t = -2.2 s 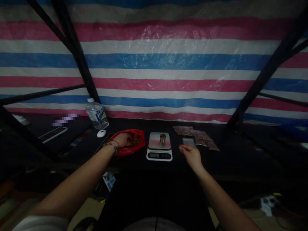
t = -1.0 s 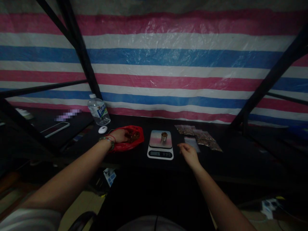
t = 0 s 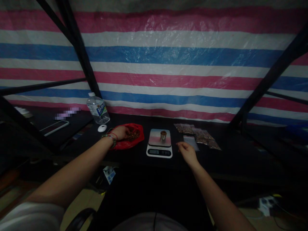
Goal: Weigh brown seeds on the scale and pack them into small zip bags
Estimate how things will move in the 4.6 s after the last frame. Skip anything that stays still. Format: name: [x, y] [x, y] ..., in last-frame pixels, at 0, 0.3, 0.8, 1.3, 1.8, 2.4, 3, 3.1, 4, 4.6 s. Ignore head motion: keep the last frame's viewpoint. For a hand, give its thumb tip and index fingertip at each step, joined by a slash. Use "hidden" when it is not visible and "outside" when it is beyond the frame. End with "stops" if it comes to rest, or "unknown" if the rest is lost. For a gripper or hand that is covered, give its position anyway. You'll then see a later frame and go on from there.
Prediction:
handful of brown seeds: [130, 133] [130, 133] [135, 131] [158, 134] [157, 135] stops
left hand: [130, 137]/[131, 137] [129, 136]/[130, 135] [136, 133]/[138, 133] [160, 138]/[160, 136] [160, 138]/[160, 137] [155, 135]/[159, 137] [132, 137]/[134, 137] [133, 140]/[136, 137] [142, 134]/[145, 134] [152, 134]/[156, 130]
right hand: [179, 144]/[176, 145] [179, 144]/[176, 145] [179, 144]/[176, 145] [179, 144]/[176, 145] [179, 144]/[176, 145] [178, 144]/[175, 145] [178, 144]/[175, 145] [178, 144]/[176, 145] [178, 144]/[175, 145] [183, 145]/[182, 141]

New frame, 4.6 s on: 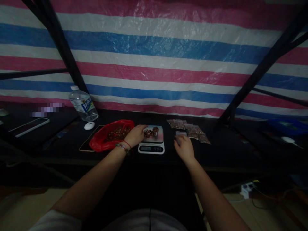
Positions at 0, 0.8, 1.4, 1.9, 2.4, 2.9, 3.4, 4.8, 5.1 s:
small clear zip bag: [181, 135] [173, 137] [152, 142] [148, 150] [148, 150] [150, 148] [148, 148] [142, 145] [141, 143]
left hand: [143, 131]/[148, 126] [145, 143]/[147, 134] [147, 146]/[146, 149] [148, 148]/[148, 152] [149, 150]/[148, 157] [146, 153]/[143, 160] [150, 155]/[146, 162] [146, 150]/[144, 138] [146, 149]/[143, 137]
right hand: [175, 141]/[174, 137] [174, 131]/[171, 135] [161, 136]/[162, 132] [146, 154]/[143, 145] [150, 150]/[143, 151] [157, 148]/[155, 150] [153, 153]/[147, 153] [155, 134]/[158, 127] [154, 136]/[156, 131]

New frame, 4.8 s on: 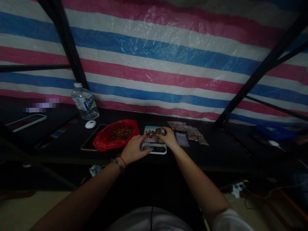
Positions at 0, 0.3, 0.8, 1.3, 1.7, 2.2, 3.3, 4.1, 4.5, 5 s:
small clear measuring cup: [159, 133] [159, 134] [155, 142] [153, 143] [154, 145] [172, 136] hidden hidden hidden hidden
small clear zip bag: [146, 145] [145, 143] [146, 145] [148, 145] [149, 146] [141, 141] [142, 140] [142, 140] [143, 138] [140, 138]
handful of brown seeds: [151, 133] [151, 133] [151, 133] [151, 133] [151, 133] [151, 133] hidden [150, 134] [151, 133] [142, 135]
left hand: [150, 150]/[148, 138] [150, 148]/[147, 137] [152, 150]/[149, 138] [154, 152]/[151, 140] [152, 151]/[150, 141] [146, 144]/[144, 138] [146, 145]/[145, 138] [146, 144]/[144, 137] [147, 141]/[145, 136] [147, 140]/[143, 136]
right hand: [158, 134]/[161, 128] [157, 136]/[159, 131] [155, 147]/[154, 138] [154, 148]/[150, 135] [157, 151]/[150, 135] [172, 140]/[172, 133] [152, 132]/[150, 133] [155, 133]/[152, 133] [156, 131]/[153, 130] [145, 136]/[141, 135]

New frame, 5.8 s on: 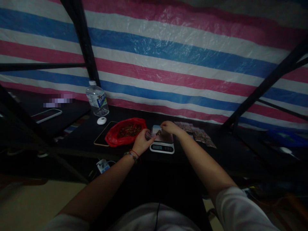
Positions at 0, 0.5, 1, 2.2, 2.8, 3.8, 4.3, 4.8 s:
small clear zip bag: [149, 135] [149, 136] [149, 135] [148, 135] [150, 138] [165, 144] stops
left hand: [155, 137]/[151, 133] [155, 137]/[151, 133] [155, 138]/[151, 133] [153, 137]/[150, 132] [154, 142]/[153, 135] [167, 149]/[167, 149] [160, 140]/[159, 139] [160, 140]/[159, 141]
right hand: [162, 127]/[160, 128] [159, 133]/[156, 133] [154, 130]/[151, 128] [159, 132]/[157, 132] [151, 139]/[150, 139] [171, 139]/[169, 140] stops

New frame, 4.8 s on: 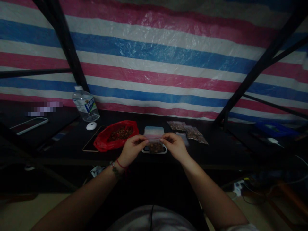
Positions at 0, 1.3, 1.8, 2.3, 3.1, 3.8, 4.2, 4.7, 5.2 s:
small clear measuring cup: [171, 135] [171, 135] [171, 135] [171, 135] [171, 135] [172, 135] [171, 131] [125, 130] [123, 134]
small clear zip bag: [154, 146] [153, 153] [153, 156] [154, 150] [197, 145] [199, 147] stops
left hand: [149, 141]/[148, 142] [151, 147]/[151, 148] [152, 150]/[152, 149] [149, 143]/[148, 144] [140, 134]/[140, 132] [121, 141]/[121, 137] [121, 138]/[123, 135] [123, 141]/[124, 139] [122, 143]/[121, 139]
right hand: [160, 139]/[161, 140] [156, 147]/[155, 148] [155, 150]/[153, 150] [158, 143]/[160, 145] [200, 141]/[201, 140] [172, 137]/[173, 130] [168, 132]/[168, 128] [124, 136]/[124, 128] [129, 133]/[127, 133]

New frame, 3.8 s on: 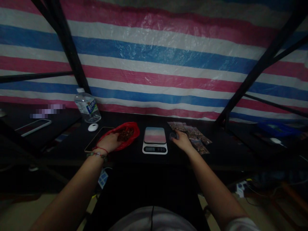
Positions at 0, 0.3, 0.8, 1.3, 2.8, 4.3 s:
small clear measuring cup: [173, 136] [170, 132] [124, 131] [121, 135] hidden [121, 135]
left hand: [122, 142]/[122, 138] [122, 139]/[124, 136] [124, 142]/[125, 140] [123, 144]/[122, 140] [126, 145]/[125, 141] [119, 133]/[124, 130]
right hand: [172, 138]/[174, 131] [168, 132]/[168, 129] [125, 137]/[125, 129] [129, 134]/[128, 134] unknown

